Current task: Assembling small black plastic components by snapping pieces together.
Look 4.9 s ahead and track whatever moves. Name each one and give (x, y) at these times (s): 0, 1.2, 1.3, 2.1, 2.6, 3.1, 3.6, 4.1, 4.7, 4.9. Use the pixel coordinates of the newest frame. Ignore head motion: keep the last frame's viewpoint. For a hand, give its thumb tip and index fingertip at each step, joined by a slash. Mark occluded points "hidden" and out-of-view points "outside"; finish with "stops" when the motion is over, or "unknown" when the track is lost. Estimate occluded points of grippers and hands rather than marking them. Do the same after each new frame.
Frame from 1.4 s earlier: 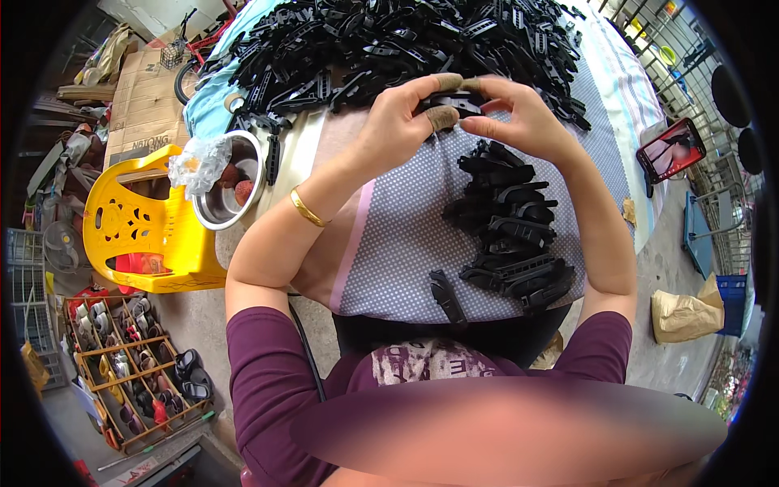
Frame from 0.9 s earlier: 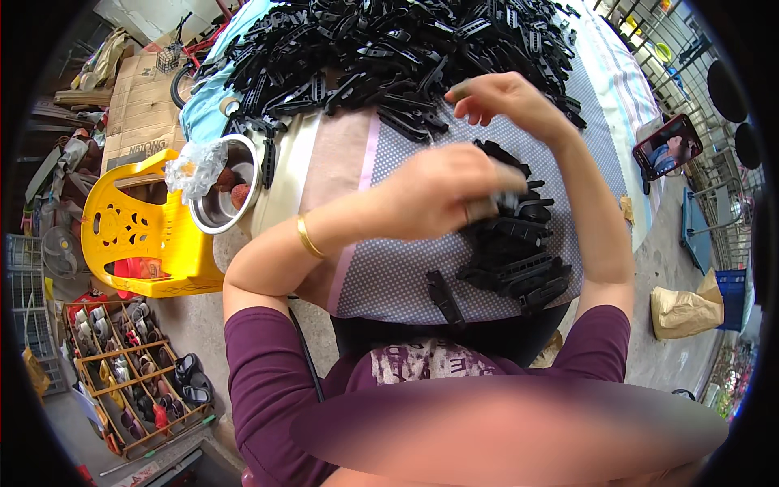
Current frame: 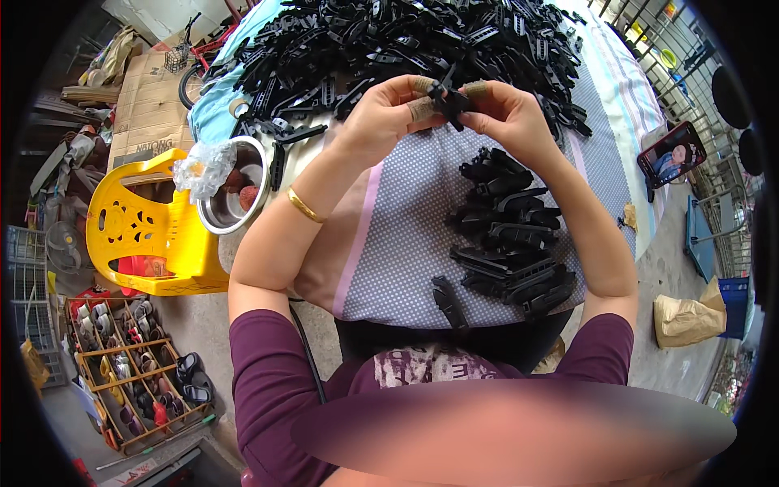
black plastic clip: hidden hidden hidden (413, 114) (425, 116) (442, 103) (458, 112) (461, 129) hidden hidden
black plastic clip piece: hidden hidden hidden (516, 76) (482, 93) (468, 113) (464, 115) (464, 131) hidden hidden
black plastic clip: hidden hidden hidden hidden hidden hidden hidden hidden (431, 113) (422, 94)
black plastic clip piece: hidden hidden hidden hidden hidden hidden hidden hidden (535, 61) (472, 95)
left hand: (435, 108)/(443, 98) (451, 119)/(449, 91) (449, 119)/(448, 90) (413, 130)/(422, 103) (410, 129)/(419, 108) (438, 117)/(443, 97) (443, 120)/(445, 96) (456, 139)/(465, 113) (419, 118)/(429, 92) (420, 100)/(424, 78)
right hand: (460, 123)/(452, 96) (453, 140)/(449, 113) (454, 141)/(449, 112) (510, 79)/(516, 69) (481, 105)/(476, 82) (459, 122)/(461, 102) (463, 127)/(463, 84) (476, 117)/(471, 105) (526, 67)/(525, 46) (483, 89)/(482, 82)

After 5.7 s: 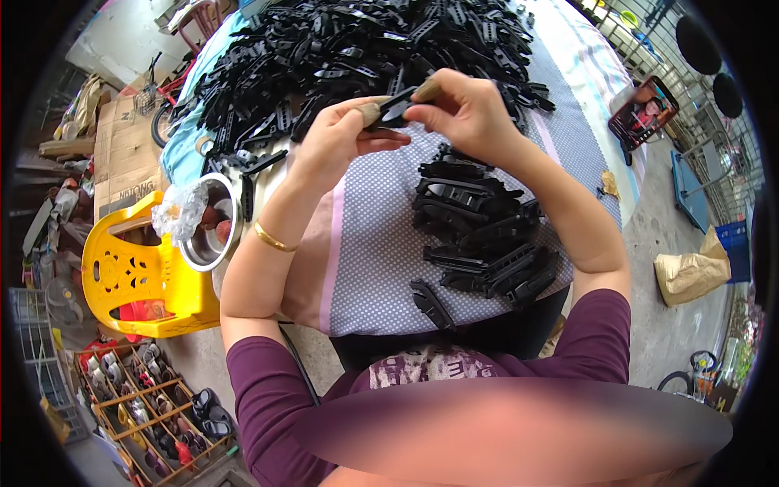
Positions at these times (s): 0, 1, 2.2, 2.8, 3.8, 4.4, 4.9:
black plastic clip: (389, 113) (414, 120) hidden hidden hidden hidden hidden
black plastic clip piece: (402, 99) (417, 119) hidden hidden hidden hidden hidden
black plastic clip: hidden hidden (403, 104) (412, 120) hidden hidden hidden
black plastic clip: hidden hidden hidden hidden (359, 126) (386, 108) (396, 115)
black plastic clip piece: hidden hidden hidden hidden (469, 78) (437, 89) (408, 112)
left hand: (371, 107)/(396, 104) (410, 136)/(404, 109) (382, 99)/(402, 105) (400, 133)/(401, 110) (349, 132)/(350, 121) (382, 109)/(381, 96) (401, 123)/(399, 102)
right hand: (410, 115)/(416, 103) (434, 136)/(429, 108) (425, 98)/(416, 87) (428, 135)/(420, 98) (464, 86)/(467, 68) (450, 82)/(436, 72) (414, 118)/(409, 108)

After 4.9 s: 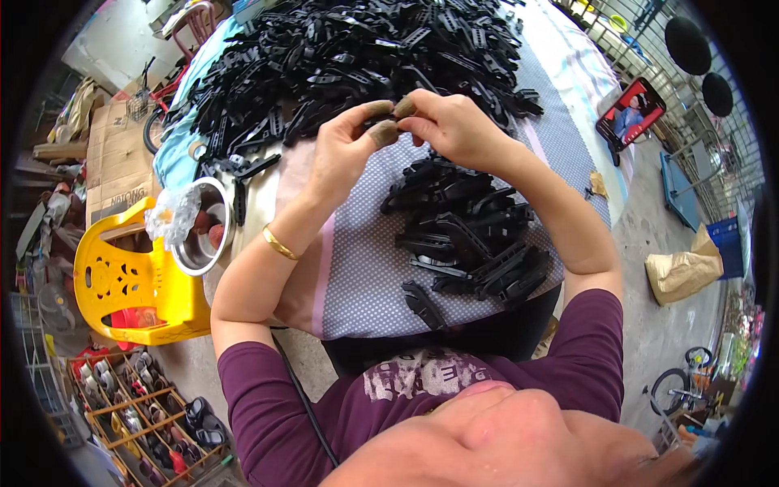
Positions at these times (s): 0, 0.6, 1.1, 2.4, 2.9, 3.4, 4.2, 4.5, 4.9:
black plastic clip: (387, 119) (399, 119) (449, 166) hidden hidden hidden hidden hidden hidden
black plastic clip piece: (399, 117) (405, 119) (453, 166) hidden hidden hidden hidden hidden hidden
black plastic clip: hidden hidden hidden (390, 95) (408, 97) (414, 104) (453, 209) stops
black plastic clip piece: hidden hidden hidden (419, 80) (411, 98) (419, 104) hidden hidden hidden
black plastic clip piece: hidden hidden hidden hidden hidden hidden (444, 105) (430, 100) (438, 86)
left hand: (393, 127)/(390, 107) (404, 136)/(401, 105) (430, 169)/(443, 155) (392, 101)/(399, 87) (408, 113)/(404, 90) (403, 110)/(398, 89) (411, 96)/(433, 79) (398, 95)/(409, 79) (398, 97)/(400, 94)
right hand: (405, 123)/(401, 112) (420, 123)/(416, 107) (462, 68)/(469, 60) (430, 96)/(423, 71) (421, 110)/(412, 87) (415, 126)/(412, 92) (444, 106)/(448, 100) (442, 110)/(431, 95) (448, 91)/(428, 72)

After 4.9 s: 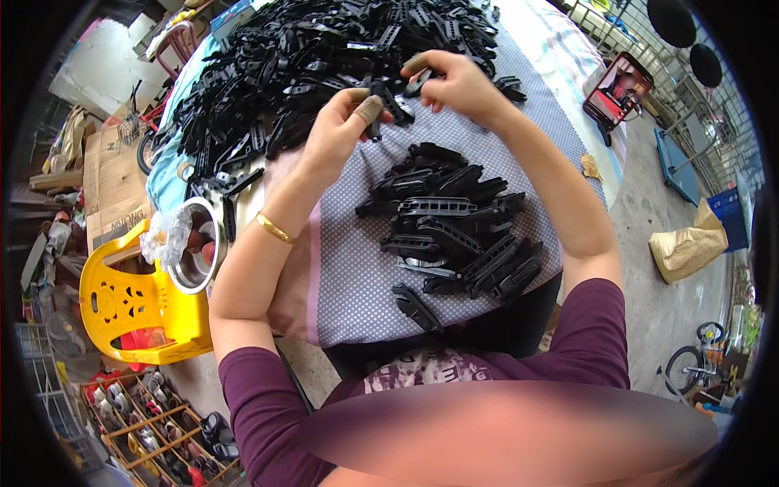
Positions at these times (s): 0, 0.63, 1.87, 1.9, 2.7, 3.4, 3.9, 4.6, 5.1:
black plastic clip piece: (417, 83) (394, 111) hidden hidden hidden hidden hidden hidden hidden
black plastic clip: hidden hidden hidden hidden (352, 73) (382, 105) (386, 100) hidden hidden
black plastic clip piece: hidden hidden hidden hidden (414, 68) (397, 102) (394, 98) hidden hidden
left hand: (376, 98)/(379, 95) (365, 82)/(393, 106) (407, 139)/(421, 120) (394, 128)/(411, 105) (359, 92)/(370, 81) (381, 112)/(385, 102) (388, 119)/(387, 91) (383, 122)/(377, 97) (366, 96)/(383, 104)
right hand: (428, 87)/(406, 70) (398, 120)/(376, 86) (398, 108)/(401, 86) (398, 113)/(401, 89) (424, 72)/(410, 57) (398, 107)/(387, 91) (409, 108)/(395, 89) (398, 96)/(395, 80) (390, 118)/(383, 96)

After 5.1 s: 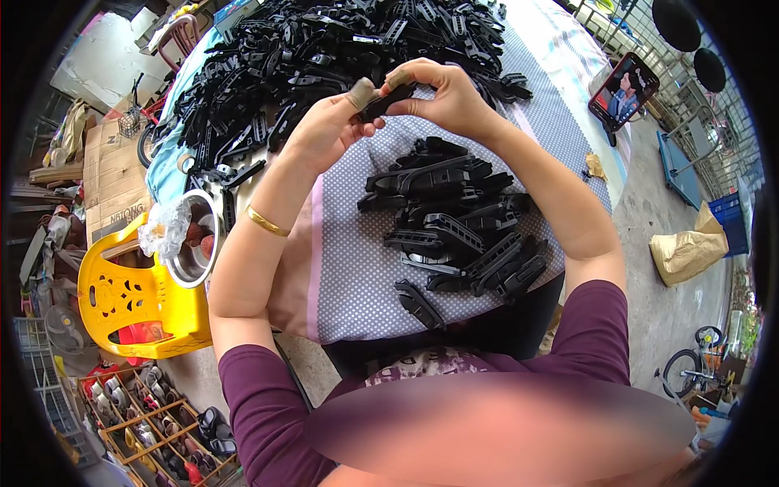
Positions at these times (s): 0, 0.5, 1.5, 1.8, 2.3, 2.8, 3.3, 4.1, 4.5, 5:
black plastic clip: (383, 103) (387, 94) (412, 147) stops
black plastic clip: hidden hidden hidden hidden (375, 90) (352, 97) (389, 99) (394, 94) (424, 114) (465, 206)
left hand: (365, 90)/(383, 99) (377, 99)/(381, 82) (405, 146)/(406, 137) (386, 110)/(388, 98) (381, 100)/(375, 70) (372, 99)/(371, 91) (377, 98)/(383, 84) (388, 104)/(381, 74) (413, 126)/(415, 98) (393, 93)/(401, 75)
right hand: (390, 113)/(383, 89) (386, 108)/(379, 80) (433, 86)/(430, 63) (430, 75)/(425, 66) (397, 61)/(396, 64) (411, 87)/(402, 64) (388, 82)/(395, 78) (402, 117)/(395, 88) (443, 59)/(444, 51) (442, 68)/(446, 58)

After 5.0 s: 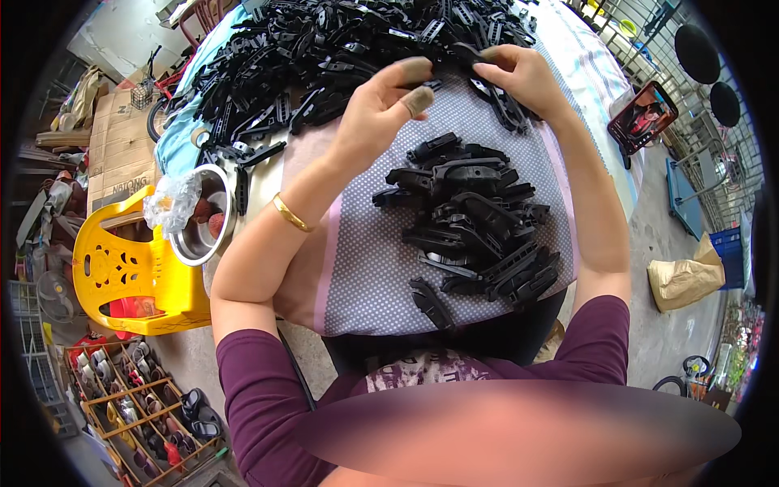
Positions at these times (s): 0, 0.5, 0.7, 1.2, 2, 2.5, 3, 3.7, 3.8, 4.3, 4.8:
black plastic clip: hidden (422, 104) (422, 111) (419, 84) (426, 95) (429, 104) (422, 136) hidden hidden hidden hidden
black plastic clip piece: hidden (471, 83) (453, 80) (432, 81) (432, 95) (434, 104) (427, 136) hidden hidden hidden hidden
black plastic clip: hidden hidden hidden hidden hidden hidden hidden (412, 90) (413, 92) (423, 107) (424, 89)
black plastic clip piece: hidden hidden hidden hidden hidden hidden (515, 70) (451, 74) (444, 82) (434, 99) (431, 88)
left hand: (430, 91)/(438, 74) (407, 94)/(413, 94) (404, 92)/(416, 98) (404, 87)/(409, 78) (421, 102)/(415, 74) (427, 115)/(425, 87) (429, 121)/(419, 113) (398, 81)/(414, 91) (398, 79)/(420, 92) (410, 92)/(427, 99) (405, 84)/(421, 92)
right hand: (475, 74)/(479, 64) (472, 92)/(480, 80) (457, 97)/(459, 79) (440, 77)/(431, 73) (430, 118)/(426, 80) (473, 97)/(466, 77) (518, 84)/(508, 67) (450, 80)/(448, 61) (445, 91)/(445, 73) (444, 107)/(439, 88) (434, 92)/(436, 85)

